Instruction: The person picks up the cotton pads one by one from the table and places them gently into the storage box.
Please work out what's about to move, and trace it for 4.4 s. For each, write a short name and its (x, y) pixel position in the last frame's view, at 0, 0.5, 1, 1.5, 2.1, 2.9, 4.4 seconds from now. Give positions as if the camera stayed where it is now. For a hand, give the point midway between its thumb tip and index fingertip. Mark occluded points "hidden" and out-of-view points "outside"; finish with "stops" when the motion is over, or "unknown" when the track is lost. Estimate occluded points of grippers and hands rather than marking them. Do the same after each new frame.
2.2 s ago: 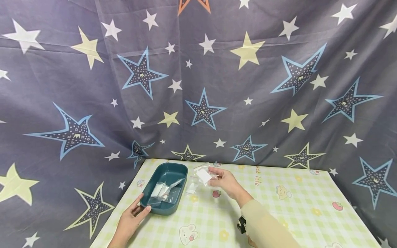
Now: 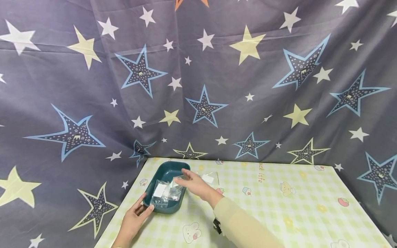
cotton pad in clear bag: (209, 178) (209, 178) (206, 180) (219, 186) (240, 201) (243, 200) (251, 195)
right hand: (175, 173) (204, 171) (202, 181) (218, 186) (238, 200) (237, 196) (245, 191)

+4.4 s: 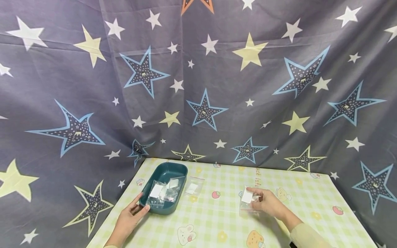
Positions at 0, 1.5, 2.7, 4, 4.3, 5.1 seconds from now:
cotton pad in clear bag: (247, 198) (218, 172) (174, 177) (164, 187) stops
right hand: (242, 195) (212, 172) (169, 175) (159, 183) (163, 178) (185, 171)

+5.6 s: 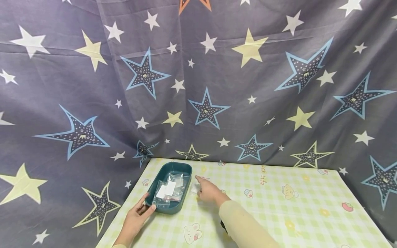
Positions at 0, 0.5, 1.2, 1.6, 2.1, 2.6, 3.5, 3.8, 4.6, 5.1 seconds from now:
cotton pad in clear bag: (200, 185) (198, 186) (221, 192) (237, 201) (240, 201) (239, 200) (237, 201) (236, 199) (232, 191) (220, 180)
right hand: (193, 182) (191, 187) (218, 191) (233, 201) (241, 190) (237, 194) (230, 200) (230, 195) (227, 186) (215, 175)

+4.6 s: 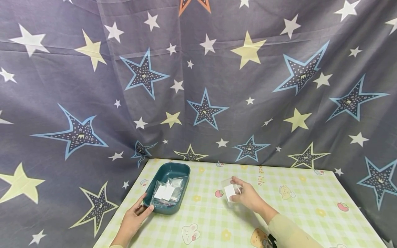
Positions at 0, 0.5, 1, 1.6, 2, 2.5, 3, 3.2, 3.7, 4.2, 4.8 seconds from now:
cotton pad in clear bag: (230, 191) (219, 181) (201, 176) (174, 183) (169, 188) (167, 189) (168, 190) (168, 191) (168, 193) stops
right hand: (226, 186) (214, 176) (196, 171) (171, 179) (166, 183) (165, 184) (169, 181) (170, 182) (169, 182) (176, 181) (215, 179)

